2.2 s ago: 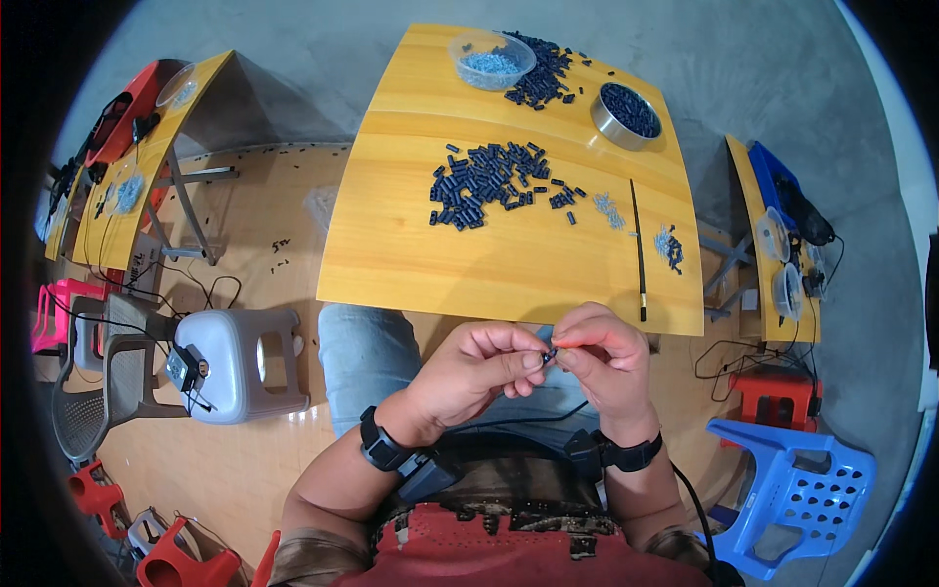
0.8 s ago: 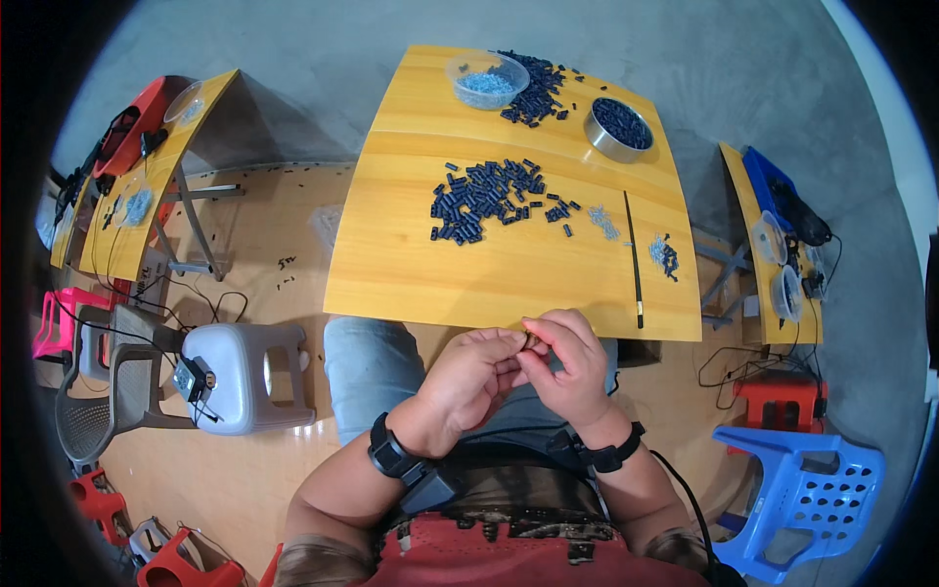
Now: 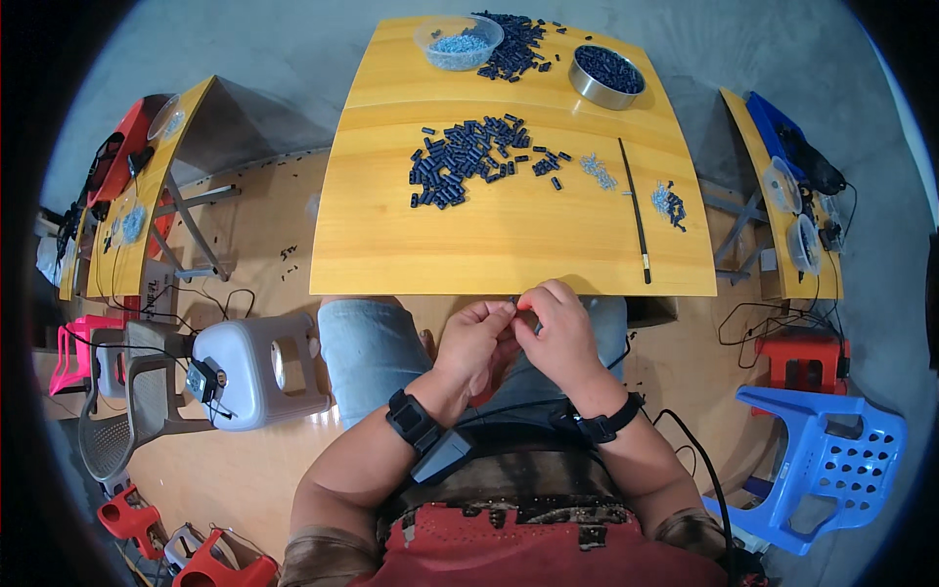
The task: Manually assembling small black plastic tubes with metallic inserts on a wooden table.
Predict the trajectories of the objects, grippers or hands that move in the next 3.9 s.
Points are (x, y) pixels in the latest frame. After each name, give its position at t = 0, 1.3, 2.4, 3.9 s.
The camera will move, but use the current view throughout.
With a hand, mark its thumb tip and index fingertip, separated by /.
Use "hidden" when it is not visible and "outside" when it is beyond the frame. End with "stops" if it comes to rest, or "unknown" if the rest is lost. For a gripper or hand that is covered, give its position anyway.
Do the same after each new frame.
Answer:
left hand: (502, 309)/(513, 313) (503, 302)/(513, 303) (780, 582)/(768, 582) (525, 254)/(531, 248)
right hand: (518, 324)/(525, 310) (518, 315)/(520, 302) (647, 333)/(646, 335) (620, 221)/(623, 222)

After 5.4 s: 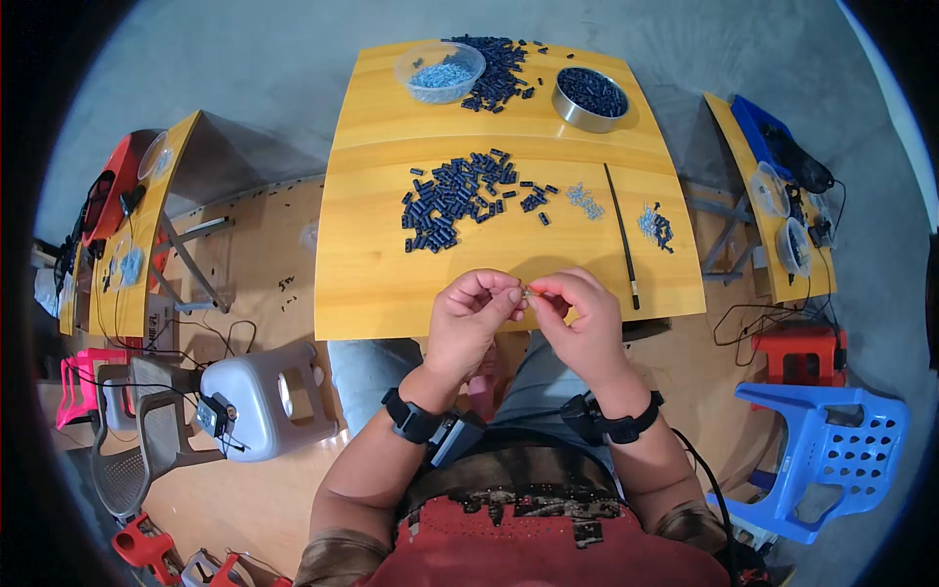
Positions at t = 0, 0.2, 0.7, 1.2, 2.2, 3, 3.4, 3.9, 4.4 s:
small metallic insert: (525, 293) (525, 315) (499, 361) (442, 372) (403, 366) (502, 350) (546, 341) (528, 344) (623, 306)
left hand: (512, 296)/(513, 287) (514, 304)/(513, 293) (516, 312)/(513, 300) (511, 315)/(513, 302) (511, 322)/(507, 300) (527, 324)/(526, 309) (530, 321)/(527, 304) (533, 326)/(529, 305) (529, 314)/(528, 304)
right hand: (534, 302)/(537, 293) (541, 311)/(542, 302) (543, 323)/(546, 315) (538, 317)/(536, 312) (535, 323)/(536, 314) (542, 330)/(547, 322) (550, 323)/(549, 316) (555, 324)/(556, 316) (561, 317)/(566, 311)

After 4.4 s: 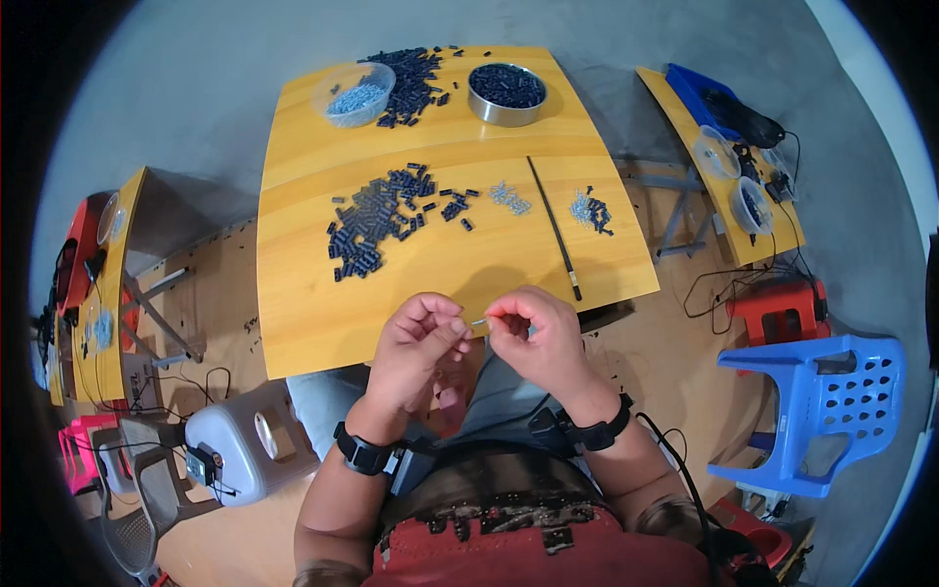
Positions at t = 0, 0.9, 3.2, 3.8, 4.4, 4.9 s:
left hand: (457, 326)/(455, 316) (393, 292)/(392, 287) (396, 294)/(397, 287) unknown
right hand: (491, 325)/(494, 318) (597, 219)/(598, 220) (506, 212)/(507, 212) (508, 232)/(509, 228) (505, 244)/(510, 238) (496, 246)/(488, 242)

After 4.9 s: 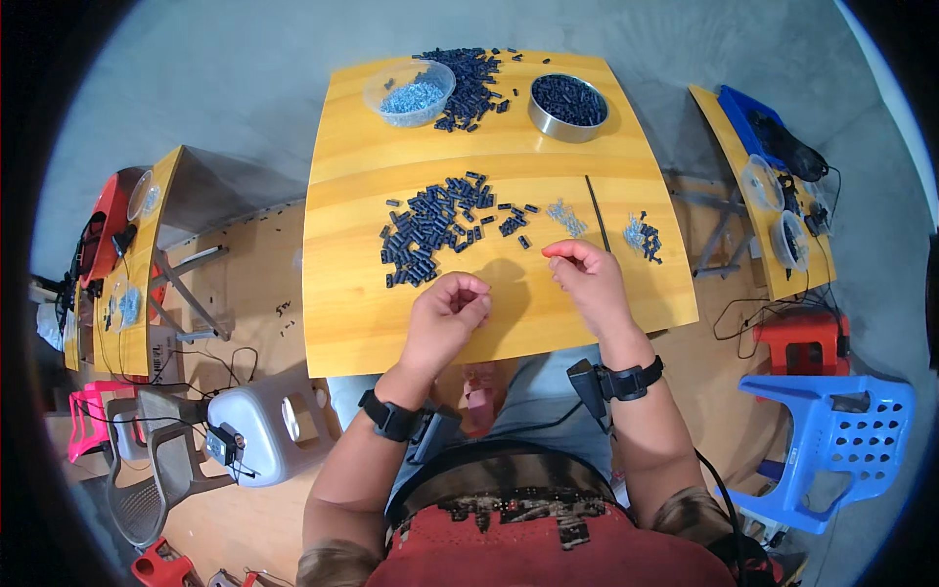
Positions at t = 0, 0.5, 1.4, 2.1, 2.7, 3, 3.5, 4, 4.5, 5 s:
small black plastic tube: (524, 242) (522, 239) (484, 307) (473, 339) (483, 350) (482, 347) (487, 347) (486, 344) (480, 340) (478, 334)
left hand: (482, 299)/(481, 294) (486, 309)/(484, 306) (483, 316)/(484, 303) (460, 331)/(468, 320) (477, 352)/(485, 342) (477, 352)/(487, 339) (487, 350)/(496, 341) (486, 350)/(488, 339) (481, 347)/(482, 335) (478, 334)/(491, 328)
right hand: (550, 265)/(542, 259) (523, 246)/(525, 241) (495, 320)/(496, 307) (512, 347)/(514, 332) (505, 350)/(497, 335) (504, 345)/(499, 334) (509, 339)/(505, 334) (506, 337)/(502, 330) (501, 336)/(497, 326) (499, 349)/(491, 321)

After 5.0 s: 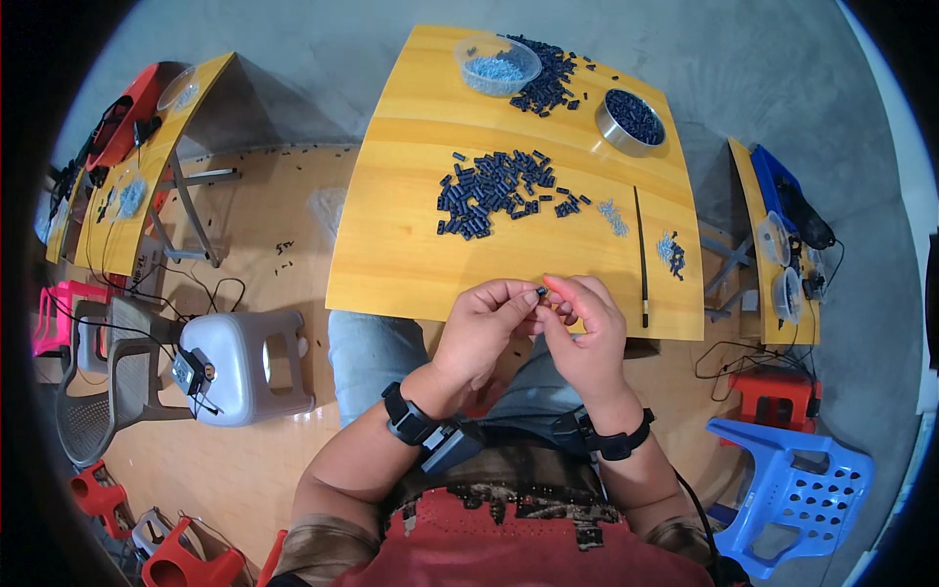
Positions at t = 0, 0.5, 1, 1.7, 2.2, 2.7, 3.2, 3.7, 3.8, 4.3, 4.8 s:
small black plastic tube: (540, 292) (538, 300) (537, 307) (515, 282) (500, 266) (479, 258) stops
left hand: (528, 297)/(539, 295) (530, 303)/(540, 309) (529, 307)/(540, 310) (522, 298)/(532, 302) (492, 269)/(499, 271) (472, 264)/(478, 262) (474, 270)/(481, 266) (470, 266)/(477, 264) stops
right hand: (546, 316)/(548, 285) (545, 321)/(547, 292) (540, 325)/(539, 302) (537, 314)/(538, 295) (575, 259)/(576, 244) (549, 211)/(552, 211) (530, 212)/(533, 212) (583, 228)/(584, 228) (585, 240)/(587, 240) (571, 219)/(569, 219) (576, 225)/(576, 222)

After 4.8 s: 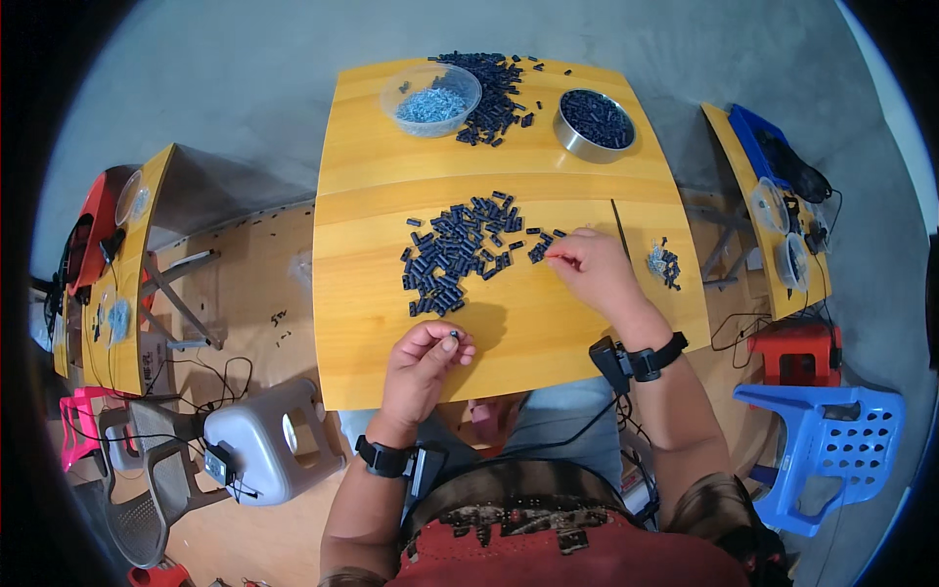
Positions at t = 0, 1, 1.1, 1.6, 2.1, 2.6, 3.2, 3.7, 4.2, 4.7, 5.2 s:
small black plastic tube: (455, 335) (455, 334) (456, 333) (461, 335) (489, 350) (523, 372) (539, 391) (546, 411) (540, 415) (539, 415) (530, 407)
small black plastic tube: hidden (526, 264) (523, 263) (517, 277) (501, 358) (536, 374) (555, 385) (557, 405) (548, 410) (546, 415) (533, 404)
left hand: (447, 342)/(454, 338) (448, 343)/(455, 338) (449, 342)/(456, 337) (454, 347)/(459, 338) (486, 361)/(487, 353) (523, 386)/(522, 376) (528, 402)/(536, 391) (534, 426)/(543, 416) (531, 429)/(539, 416) (532, 431)/(535, 425) (524, 424)/(531, 420)
right hand: (554, 263)/(553, 260) (536, 272)/(537, 268) (529, 274)/(534, 271) (527, 285)/(530, 282) (512, 366)/(511, 358) (542, 383)/(536, 371) (565, 388)/(558, 376) (564, 413)/(558, 402) (555, 416)/(552, 405) (555, 417)/(549, 412) (543, 417)/(535, 404)

